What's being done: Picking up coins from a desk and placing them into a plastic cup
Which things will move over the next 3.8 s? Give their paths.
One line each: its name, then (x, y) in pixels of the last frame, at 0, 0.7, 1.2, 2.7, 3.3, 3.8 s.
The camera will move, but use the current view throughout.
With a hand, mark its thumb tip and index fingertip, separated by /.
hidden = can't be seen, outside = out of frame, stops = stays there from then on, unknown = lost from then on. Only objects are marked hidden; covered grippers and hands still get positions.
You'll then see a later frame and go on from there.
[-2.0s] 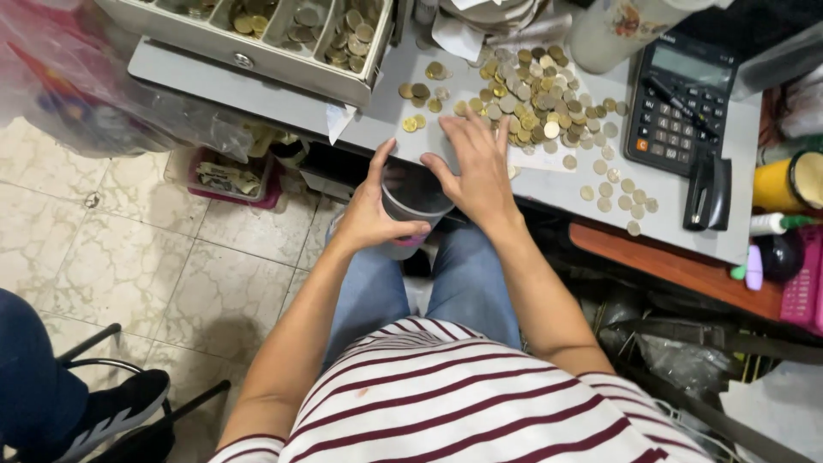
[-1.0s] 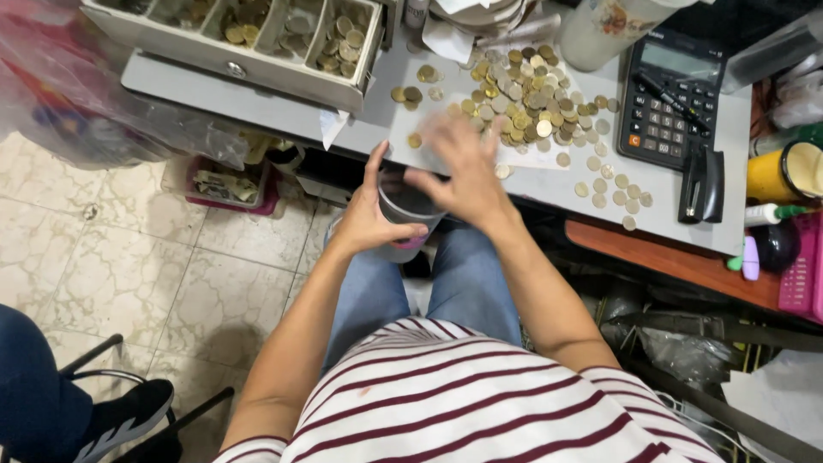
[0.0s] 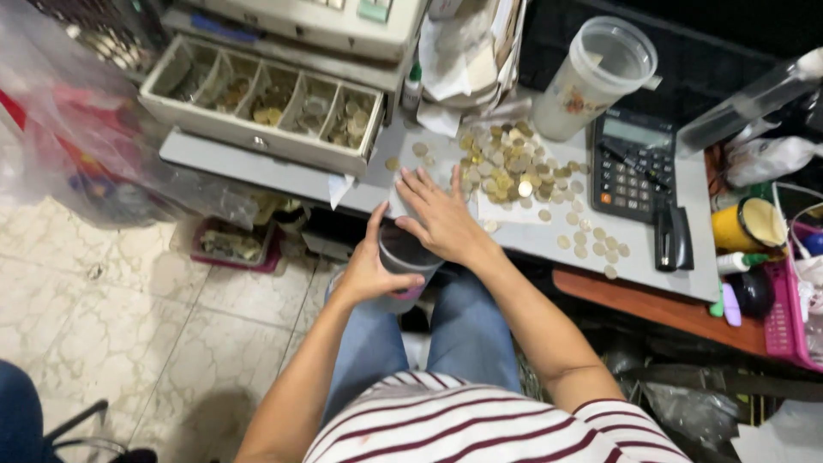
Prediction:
clear plastic cup with colorful label: (408, 261) (401, 260) (403, 261) (400, 264) (419, 271) (451, 279)
left hand: (423, 281)/(385, 199) (420, 284)/(383, 198) (421, 285)/(384, 200) (420, 283)/(381, 197) (437, 293)/(396, 203) (464, 309)/(439, 217)
right hand: (394, 223)/(396, 182) (398, 253)/(401, 216) (395, 245)/(407, 203) (400, 239)/(398, 203) (399, 232)/(408, 192) (461, 260)/(472, 226)

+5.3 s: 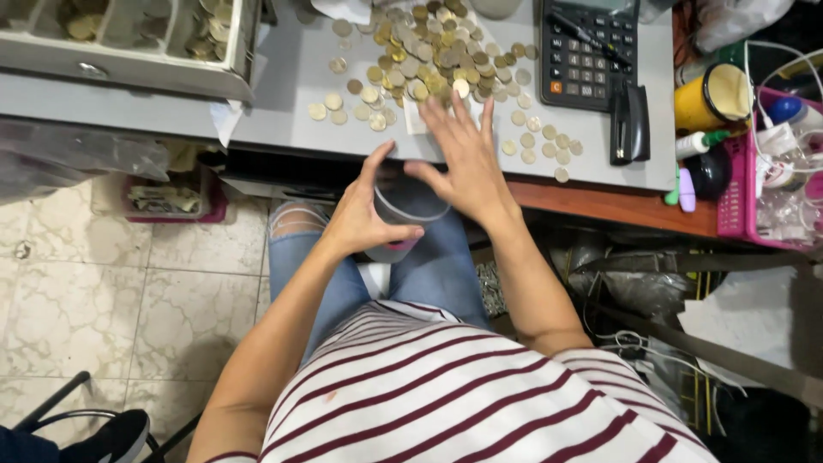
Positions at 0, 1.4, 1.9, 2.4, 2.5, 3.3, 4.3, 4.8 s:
clear plastic cup with colorful label: (406, 207) (404, 211) (405, 209) (406, 209) (407, 210) (407, 210) (499, 138) (495, 132)
left hand: (420, 235)/(391, 143) (420, 240)/(395, 144) (420, 239)/(394, 142) (419, 235)/(393, 143) (420, 239)/(393, 144) (421, 239)/(390, 138) (487, 191)/(433, 67) (456, 161)/(446, 71)
right hand: (403, 167)/(418, 102) (392, 196)/(408, 132) (403, 185)/(412, 140) (402, 228)/(402, 174) (401, 198)/(408, 138) (376, 169)/(390, 120) (486, 207)/(554, 127) (502, 191)/(528, 96)

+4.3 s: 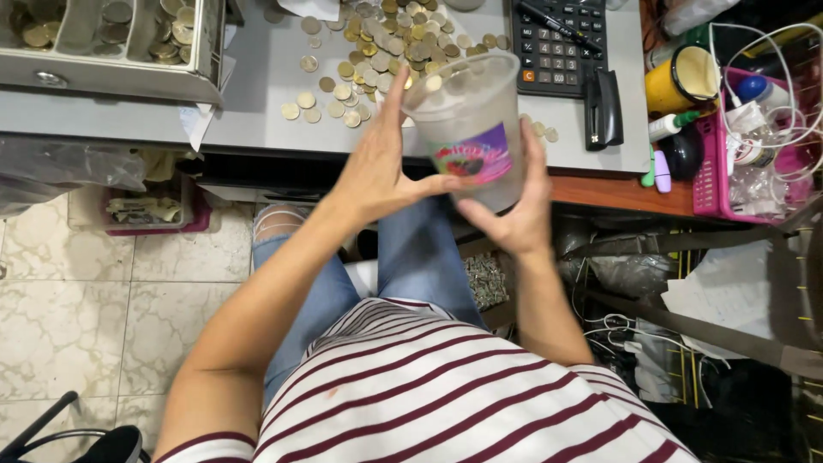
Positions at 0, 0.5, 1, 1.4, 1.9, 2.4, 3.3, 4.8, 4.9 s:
clear plastic cup with colorful label: (472, 132) (469, 127) (468, 90) (524, 81) (358, 199) (365, 237) (393, 220) (390, 207) (391, 206)
left hand: (463, 186)/(402, 64) (433, 157)/(418, 68) (425, 125)/(418, 65) (425, 130)/(411, 68) (334, 195)/(257, 125) (376, 250)/(312, 172) (413, 249)/(355, 150) (414, 225)/(379, 142) (413, 224)/(379, 142)
right hand: (464, 201)/(527, 119) (479, 185)/(500, 89) (485, 132)/(492, 42) (541, 125)/(562, 38) (381, 257)/(392, 172) (463, 183)/(496, 140) (462, 160)/(487, 129) (387, 193)/(404, 127) (391, 212)/(398, 154)

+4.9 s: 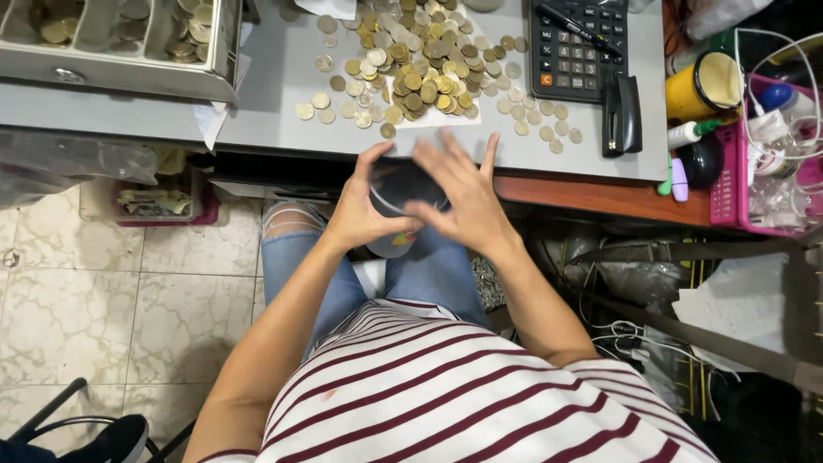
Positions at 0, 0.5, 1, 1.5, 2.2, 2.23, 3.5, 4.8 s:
right hand: (403, 211)/(411, 151) (407, 219)/(411, 163) (403, 180)/(426, 113) (401, 215)/(409, 152) (415, 232)/(416, 162) (414, 221)/(419, 151) (404, 173)/(423, 109) (407, 184)/(421, 126)

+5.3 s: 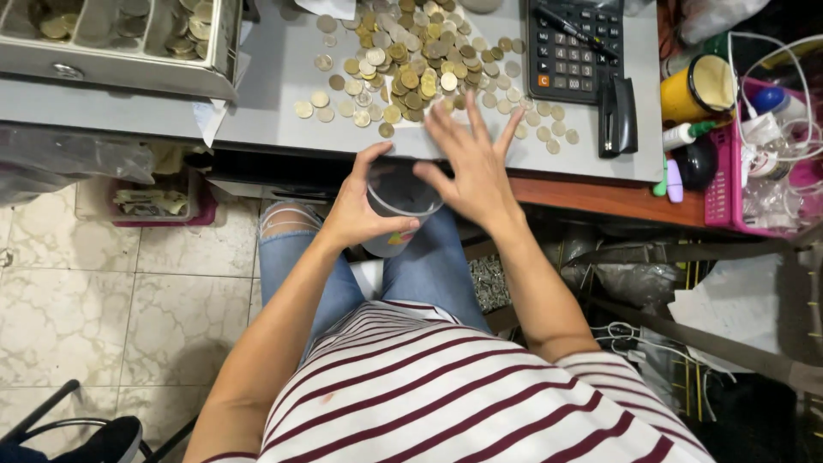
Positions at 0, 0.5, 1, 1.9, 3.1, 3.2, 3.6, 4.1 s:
right hand: (408, 170)/(422, 117) (419, 175)/(437, 125) (407, 168)/(414, 116) (393, 192)/(408, 128) (409, 162)/(424, 104) (411, 177)/(426, 120) (409, 218)/(412, 169) (417, 165)/(427, 128)

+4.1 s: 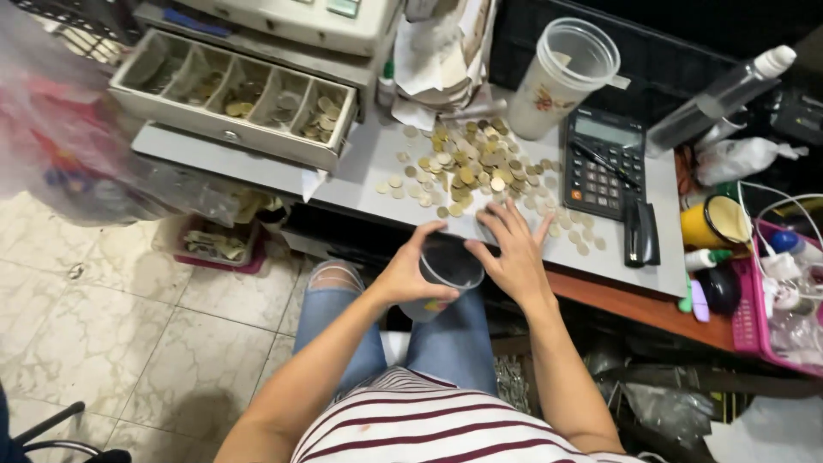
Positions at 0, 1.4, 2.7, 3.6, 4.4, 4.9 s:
clear plastic cup with colorful label: (442, 274) (445, 270) (427, 267) stops
left hand: (457, 298)/(447, 222) (456, 296)/(444, 222) (442, 291)/(423, 211) stops
right hand: (464, 244)/(476, 217) (449, 286)/(453, 248) (436, 242)/(453, 205) (444, 270)/(447, 238) (440, 231)/(459, 192) (434, 285)/(433, 242)

